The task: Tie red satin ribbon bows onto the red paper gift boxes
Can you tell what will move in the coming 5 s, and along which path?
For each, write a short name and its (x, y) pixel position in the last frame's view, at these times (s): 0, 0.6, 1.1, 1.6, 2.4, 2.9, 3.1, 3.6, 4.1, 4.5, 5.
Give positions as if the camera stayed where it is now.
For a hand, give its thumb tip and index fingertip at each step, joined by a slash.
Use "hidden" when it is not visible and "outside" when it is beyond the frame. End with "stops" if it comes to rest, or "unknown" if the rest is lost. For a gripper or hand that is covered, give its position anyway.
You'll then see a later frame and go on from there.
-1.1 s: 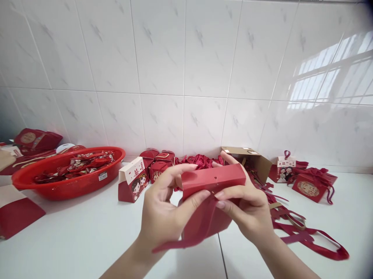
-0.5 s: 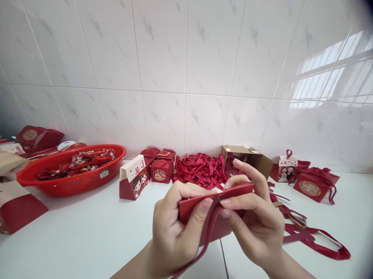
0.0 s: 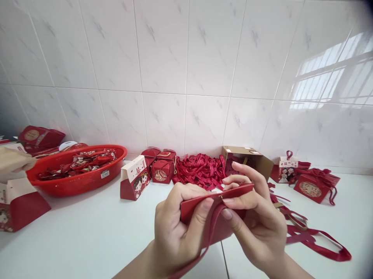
plain red paper gift box: (216, 213) (227, 207) (220, 209) (222, 205) (223, 198) (223, 197) (224, 197) (220, 194) (216, 198) (219, 200) (218, 203)
dark red handle strap: (206, 242) (211, 239) (193, 190) (209, 211) (213, 221) (214, 237) (216, 241) (216, 239) (210, 226) (211, 243) (214, 257)
left hand: (207, 204)/(210, 207) (224, 215)/(221, 186) (181, 181)/(192, 183) (198, 196)/(216, 193) (205, 206)/(226, 207) (205, 223)/(231, 224) (207, 226)/(235, 231) (213, 223)/(235, 224) (208, 219)/(226, 210) (216, 230)/(233, 231) (220, 235)/(234, 241)
right hand: (225, 208)/(226, 208) (235, 195)/(251, 193) (232, 213)/(249, 207) (231, 222)/(244, 220) (234, 215)/(251, 213) (239, 220)/(258, 228) (240, 219)/(259, 229) (237, 215)/(259, 229) (237, 220)/(257, 242) (244, 224)/(259, 252) (238, 239)/(234, 212)

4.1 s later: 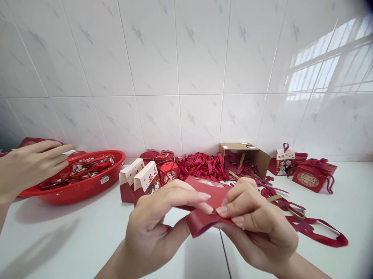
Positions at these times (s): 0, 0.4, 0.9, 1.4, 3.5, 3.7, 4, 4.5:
plain red paper gift box: (210, 195) (212, 197) (212, 200) (213, 201) (292, 177) (299, 177) stops
dark red handle strap: (199, 223) (200, 239) (201, 251) (203, 251) hidden hidden hidden (309, 157)
cartoon couple gift box: (147, 183) (147, 183) (147, 183) (147, 183) (148, 186) (148, 185) (163, 177) (211, 200)
left hand: (197, 216)/(210, 207) (204, 226)/(217, 226) (205, 230)/(217, 235) (208, 231)/(220, 237) (147, 175)/(138, 173) (147, 178)/(142, 176) (157, 164)/(151, 162) (195, 177)/(189, 171)
right hand: (224, 215)/(241, 234) (232, 219)/(244, 244) (222, 233)/(218, 208) (229, 235)/(219, 230) (313, 164)/(314, 165) (318, 153)/(322, 154) (266, 143)/(265, 147) (223, 174)/(228, 150)

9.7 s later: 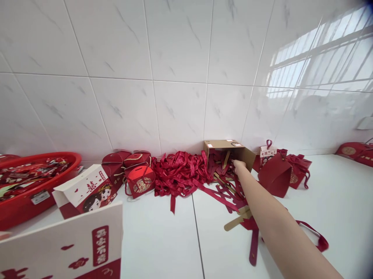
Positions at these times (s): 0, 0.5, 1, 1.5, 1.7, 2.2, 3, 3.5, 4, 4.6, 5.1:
cartoon couple gift box: hidden hidden (121, 245) (143, 242) (145, 245) (118, 278) (118, 278) (118, 278) (130, 266) (153, 231) (165, 270)
tan handle strap: hidden hidden (226, 160) outside outside hidden hidden hidden outside outside hidden

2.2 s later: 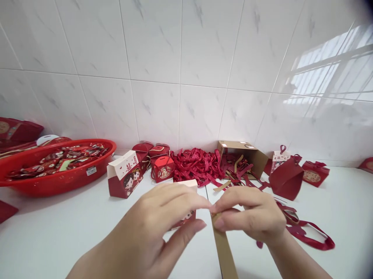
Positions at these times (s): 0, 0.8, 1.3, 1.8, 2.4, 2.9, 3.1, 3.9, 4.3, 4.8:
cartoon couple gift box: (184, 203) (184, 203) (184, 203) (179, 208) (196, 187) (211, 201) (211, 204) (223, 196) (216, 207) (219, 213)
tan handle strap: (223, 248) (212, 268) (212, 259) (210, 259) (241, 237) (233, 263) (233, 263) (248, 255) (214, 160) (191, 207)
left hand: (194, 221)/(209, 213) (202, 237)/(203, 253) (192, 213)/(192, 230) (185, 208)/(185, 196) (184, 179)/(170, 143) (193, 180)/(191, 191) (195, 185)/(194, 200) (203, 208)/(216, 215) (188, 180)/(187, 168) (195, 196)/(211, 191)
right hand: (225, 222)/(216, 230) (212, 255)/(212, 275) (213, 226)/(205, 243) (209, 216)/(199, 236) (218, 188)/(218, 192) (221, 195)/(221, 202) (217, 192)/(217, 196) (231, 199)/(247, 178) (213, 185)/(227, 185) (211, 213)/(222, 211)

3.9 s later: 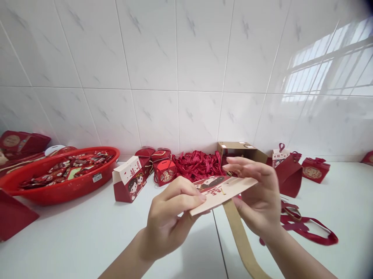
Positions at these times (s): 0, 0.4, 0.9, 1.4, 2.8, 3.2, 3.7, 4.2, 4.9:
cartoon couple gift box: (219, 192) (215, 205) (217, 208) (221, 204) (226, 203) (221, 194) (222, 195) (217, 196) (217, 204)
tan handle strap: (242, 242) (212, 162) (192, 204) (194, 205) (200, 214) (203, 223) (207, 242) (217, 245) (220, 236)
left hand: (202, 205)/(213, 209) (188, 180)/(187, 170) (195, 195)/(209, 189) (201, 199)/(211, 195) (198, 211)/(210, 211) (200, 216)/(212, 211) (207, 221)/(215, 218) (202, 217)/(221, 221) (204, 221)/(219, 201)
right hand: (227, 195)/(240, 176) (211, 184)/(225, 184) (211, 210)/(219, 207) (213, 208)/(220, 205) (214, 213)/(224, 211) (220, 210)/(232, 221) (229, 218)/(238, 235) (220, 220)/(210, 209) (224, 219)/(225, 226)

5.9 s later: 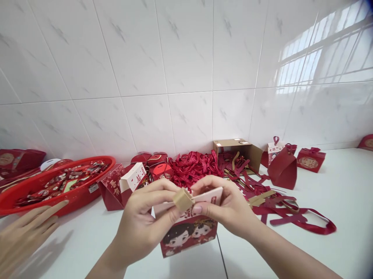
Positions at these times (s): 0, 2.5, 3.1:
cartoon couple gift box: (189, 222) (285, 170) (285, 170)
cartoon couple gift box: (135, 181) (137, 184) (188, 227)
tan handle strap: (183, 201) (286, 150) (286, 150)
left hand: (182, 203)/(190, 207) (134, 172)/(118, 163) (185, 196)/(153, 158)
right hand: (192, 210)/(194, 195) (303, 153)/(301, 153) (200, 203)/(203, 166)

